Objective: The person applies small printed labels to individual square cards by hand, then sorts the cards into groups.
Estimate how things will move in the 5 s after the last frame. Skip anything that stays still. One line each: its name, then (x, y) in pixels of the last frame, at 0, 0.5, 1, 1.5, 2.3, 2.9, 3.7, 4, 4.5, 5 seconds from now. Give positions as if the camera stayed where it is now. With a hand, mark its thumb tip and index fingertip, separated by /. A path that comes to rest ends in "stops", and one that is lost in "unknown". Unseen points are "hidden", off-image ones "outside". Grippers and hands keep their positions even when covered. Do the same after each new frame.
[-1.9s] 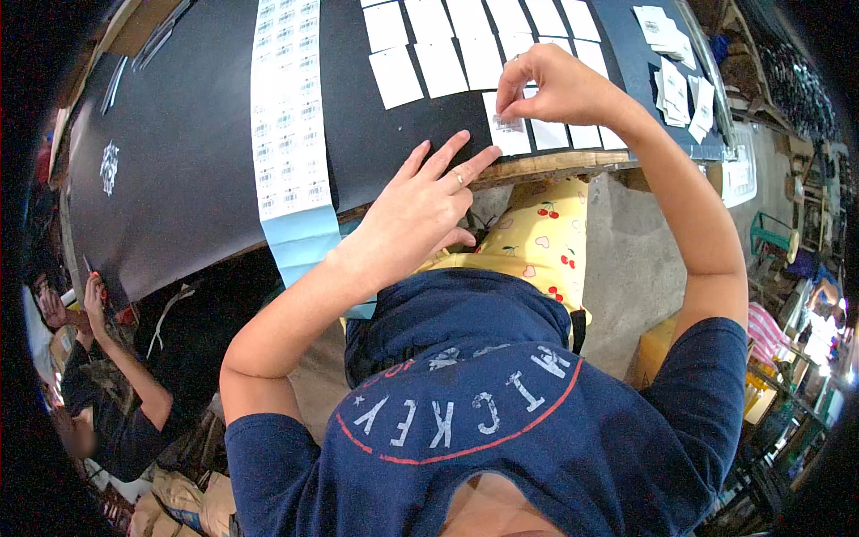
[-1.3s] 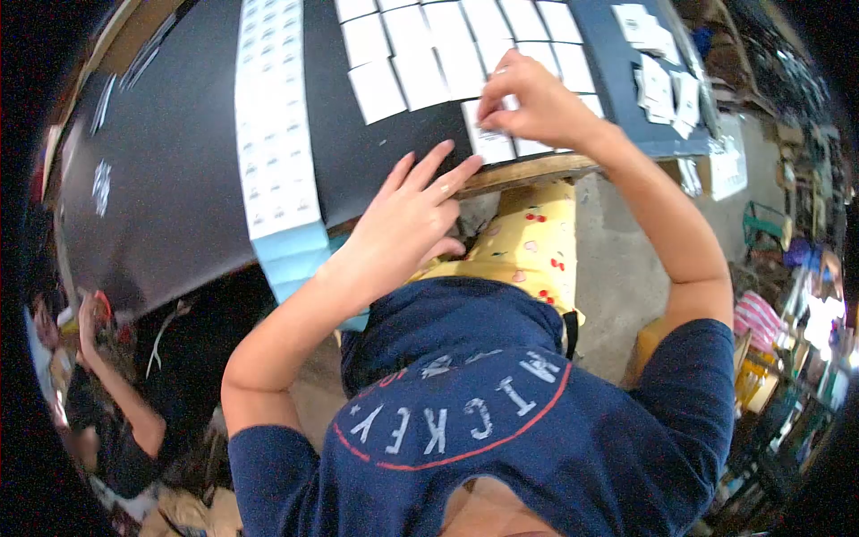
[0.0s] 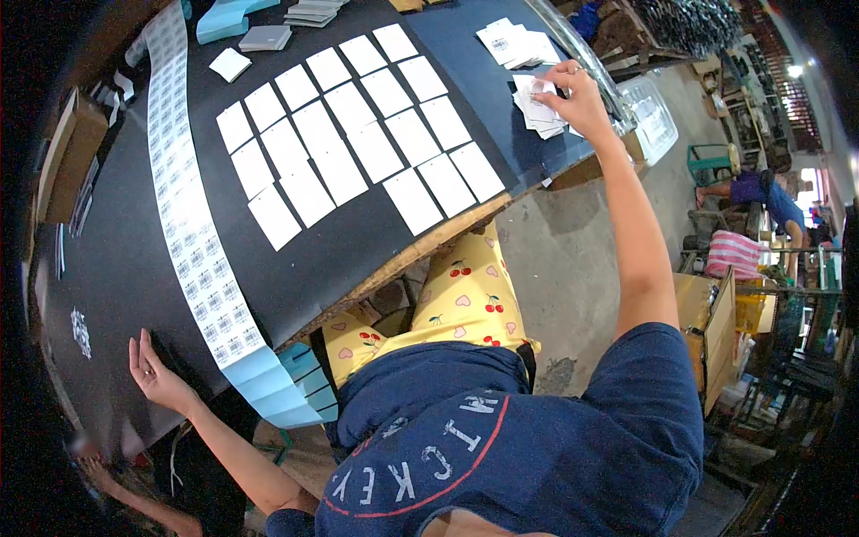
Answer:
long barcode label strip with blue backing: (196, 266) (196, 266) (196, 266) (196, 266) (196, 266) (229, 298) (213, 280) (208, 264) (204, 249) (193, 232)
small barcode label: hidden hidden hidden hidden (246, 341) (246, 341) (244, 312) (240, 301) (222, 269) (214, 249)
small barcode label: hidden hidden hidden hidden (230, 353) (230, 353) (230, 329) (226, 320) (205, 287) (196, 268)
small barcode label: hidden hidden hidden hidden (218, 361) (218, 361) (216, 342) (211, 333) (189, 304) (180, 285)
left hand: (141, 344)/(133, 337) (142, 346)/(135, 338) (141, 346)/(134, 339) (140, 348)/(135, 338) (169, 356)/(162, 349) (236, 355)/(208, 356) (228, 364)/(199, 319) (221, 350)/(198, 311) (197, 314)/(186, 290) (179, 292)/(175, 274)
right hand: (539, 95)/(538, 76) (519, 119)/(538, 91) (514, 120)/(532, 90) (526, 118)/(538, 88) (545, 105)/(539, 86) (541, 106)/(533, 82) (236, 342)/(212, 299) (233, 325)/(210, 298) (217, 295)/(203, 281) (195, 281)/(187, 276)

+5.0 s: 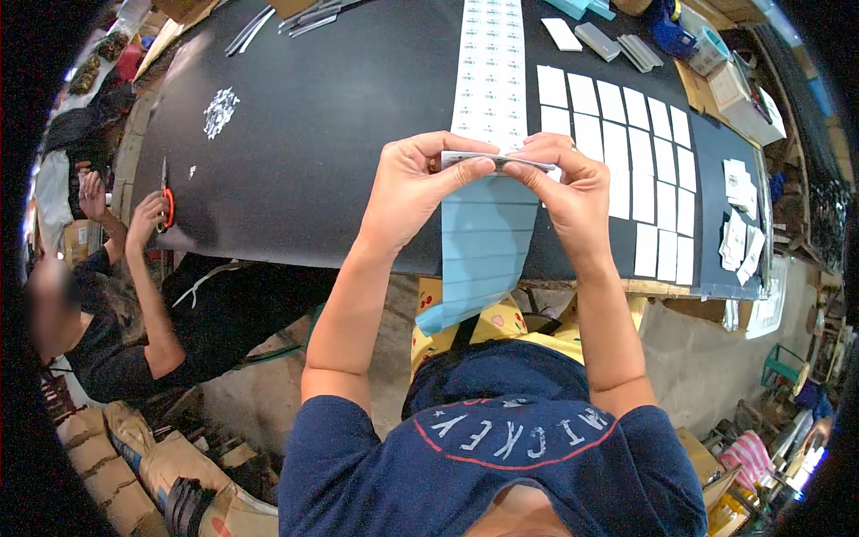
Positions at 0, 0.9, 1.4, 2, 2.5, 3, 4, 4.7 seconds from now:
small barcode label: (499, 164) (490, 163) (487, 155) (491, 155) (493, 152) (495, 150) (492, 143) (496, 144)
small barcode label: (458, 160) (444, 161) (446, 156) (447, 156) (446, 151) (441, 146) (447, 144) (457, 142)
left hand: (487, 168)/(489, 152) (489, 176)/(488, 151) (497, 169)/(496, 150) (499, 168)/(499, 156) (495, 161)/(496, 152) (493, 158)/(489, 150) (499, 155)/(497, 147) (489, 154)/(489, 140)
right hand: (508, 174)/(510, 165) (518, 171)/(517, 159) (520, 165)/(520, 158) (516, 170)/(519, 160) (516, 162)/(516, 153) (525, 160)/(526, 155) (515, 163)/(517, 149) (509, 154)/(511, 142)

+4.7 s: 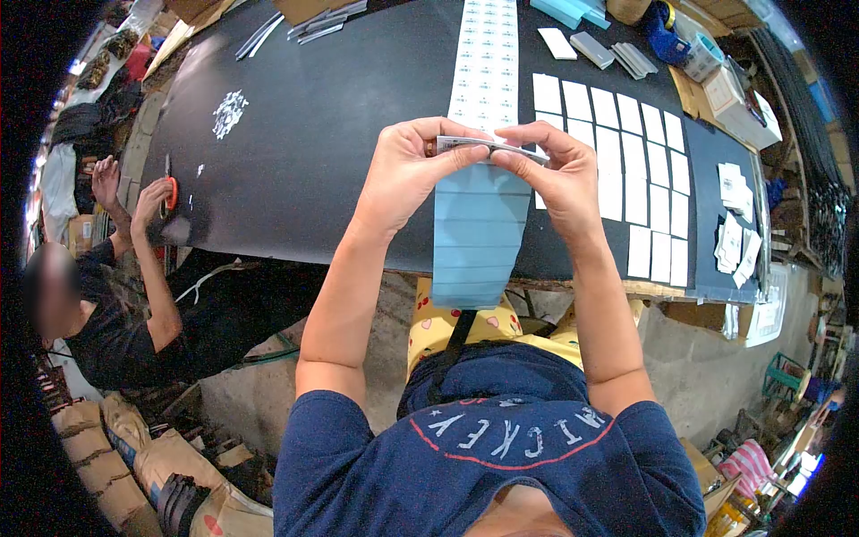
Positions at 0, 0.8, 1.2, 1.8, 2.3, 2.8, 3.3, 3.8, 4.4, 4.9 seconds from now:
long barcode label strip with blue backing: (483, 124) (486, 119) (486, 119) (483, 119) (484, 119) (496, 118) (529, 115) (534, 115) (530, 115) (513, 124)
left hand: (481, 154)/(481, 141) (476, 140)/(477, 135) (470, 139)/(479, 136) (470, 138)/(477, 138) (466, 135)/(470, 140) (452, 140)/(451, 123) (444, 150)/(450, 136) (445, 155)/(448, 136) (442, 155)/(445, 137) (460, 160)/(462, 147)
right hand: (499, 154)/(501, 142) (497, 150)/(497, 138) (494, 154)/(495, 141) (493, 151)/(495, 144) (504, 155)/(506, 145) (492, 151)/(489, 148) (513, 180)/(526, 154) (509, 178)/(516, 168) (508, 175)/(512, 168) (513, 173)/(523, 146)

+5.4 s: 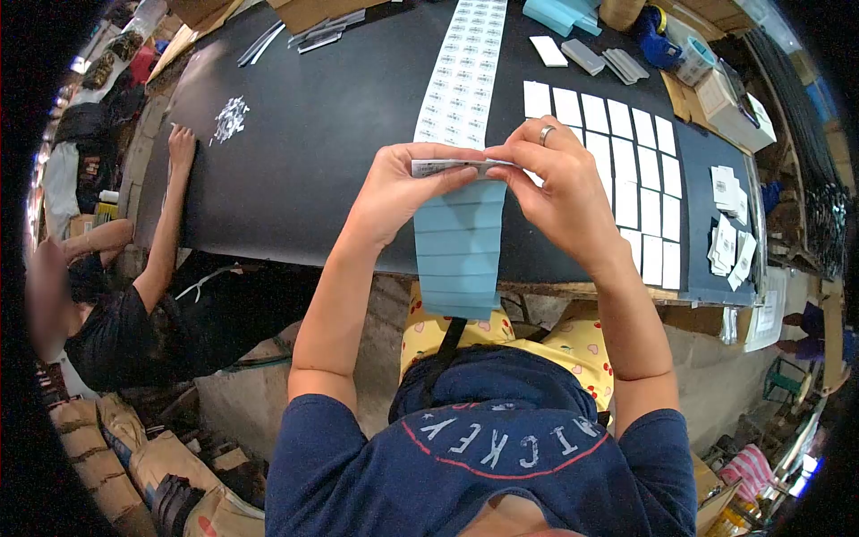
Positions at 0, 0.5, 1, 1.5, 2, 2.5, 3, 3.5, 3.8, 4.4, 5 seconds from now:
long barcode label strip with blue backing: (451, 134) (449, 129) (451, 128) (450, 129) (452, 134) (459, 136) (462, 155) (453, 166) (449, 177) (442, 184) (446, 168)
small barcode label: (495, 166) (487, 172) (489, 167) (485, 170) (485, 175) (538, 209) (639, 257) (635, 256) stops
small barcode label: (460, 165) (453, 161) (455, 154) (457, 153) (465, 163) (448, 168) (423, 191) (420, 211) (423, 227) (417, 229) (445, 204)
small barcode label: (427, 168) (423, 163) (424, 157) (424, 158) (430, 165) (415, 170) (399, 195) (398, 211) (402, 226) (398, 227) (413, 202)
left hand: (470, 177)/(476, 160) (474, 164)/(473, 157) (474, 157)/(473, 151) (471, 156)/(472, 147) (471, 195)/(472, 143) (459, 199)/(459, 147) (439, 213)/(432, 156) (435, 228)/(424, 166) (435, 240)/(424, 180) (430, 239)/(422, 192) (450, 217)/(446, 190)
right hand: (503, 173)/(499, 159) (500, 171)/(498, 165) (509, 171)/(502, 161) (511, 184)/(500, 167) (519, 186)/(507, 172) (558, 213)/(554, 202) (640, 257)/(637, 251) (635, 255)/(632, 248) (632, 252)/(629, 248) (632, 254)/(634, 246) (519, 224)/(513, 195)

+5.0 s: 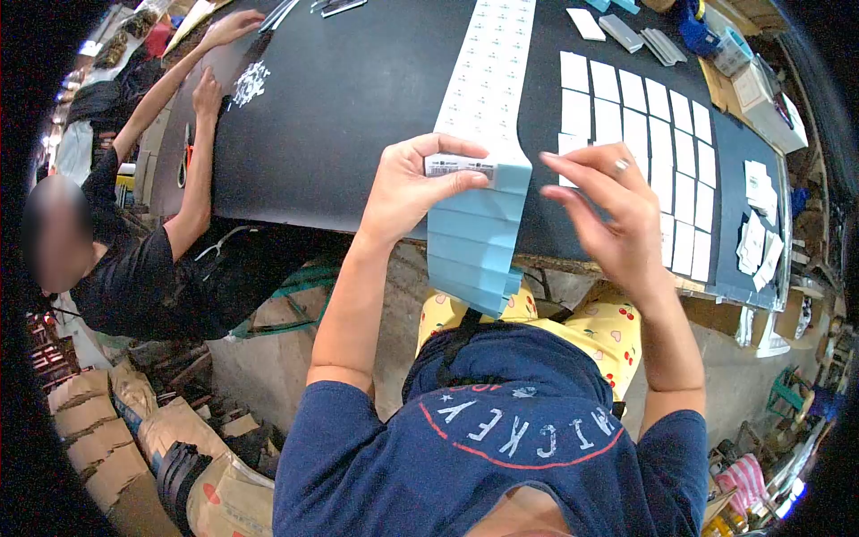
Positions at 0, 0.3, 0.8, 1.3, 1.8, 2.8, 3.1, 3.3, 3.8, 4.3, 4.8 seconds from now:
long barcode label strip with blue backing: (481, 132) (479, 119) (482, 119) (481, 105) (467, 101) (482, 118) (490, 122) (492, 125) (495, 129) (496, 133) (502, 137)
white square card: (609, 172) (609, 172) (609, 172) (609, 172) (609, 172) (609, 172) (609, 172) (609, 172) (609, 172) (609, 173) (683, 248)
small barcode label: (478, 169) (487, 155) (499, 146) (504, 148) (497, 148) (503, 171) (558, 143) (614, 176) (610, 172) (610, 174) (683, 246)
small barcode label: (443, 165) (451, 155) (464, 147) (473, 148) (472, 148) (468, 145) (464, 150) (451, 160) (449, 164) (448, 169) (449, 173)
left hand: (482, 183)/(480, 154) (488, 173)/(487, 140) (494, 168)/(496, 141) (500, 170)/(503, 140) (492, 174)/(496, 136) (491, 172)/(500, 128) (489, 192)/(497, 135) (480, 203)/(482, 139) (483, 201)/(479, 140) (480, 210)/(477, 143) (481, 212)/(474, 143)
right hand: (558, 196)/(554, 163) (517, 165)/(517, 142) (508, 155)/(506, 140) (517, 152)/(518, 144) (513, 154)/(501, 143) (529, 196)/(513, 178) (582, 158)/(580, 143) (616, 167)/(617, 164) (608, 167)/(609, 162) (610, 164)/(611, 162) (679, 240)/(680, 234)

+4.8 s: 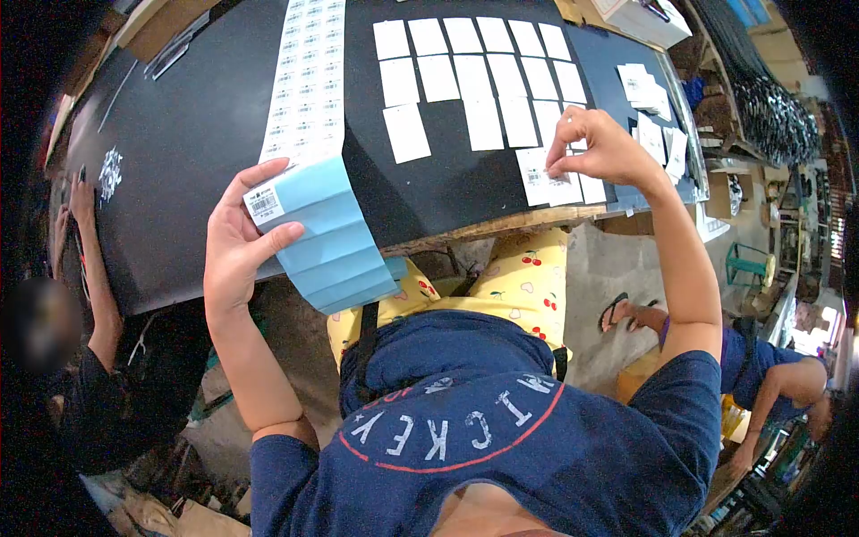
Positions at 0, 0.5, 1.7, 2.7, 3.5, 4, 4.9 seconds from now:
white square card: (561, 177) (537, 177) stops
small barcode label: (560, 176) (538, 177) hidden hidden hidden (535, 175) (535, 175)
small barcode label: (263, 205) (266, 202) (270, 206) (276, 206) (293, 201) (296, 195) (284, 226)
left hand: (305, 232)/(282, 162) (308, 223)/(285, 163) (308, 230)/(286, 165) (313, 225)/(293, 171) (322, 220)/(309, 174) (318, 207)/(307, 165) (312, 226)/(303, 160)
right hand: (553, 171)/(552, 164) (536, 172)/(538, 165) (511, 219)/(535, 164) (510, 225)/(534, 168) (449, 205)/(441, 155) (299, 202)/(292, 186) (326, 234)/(295, 224)

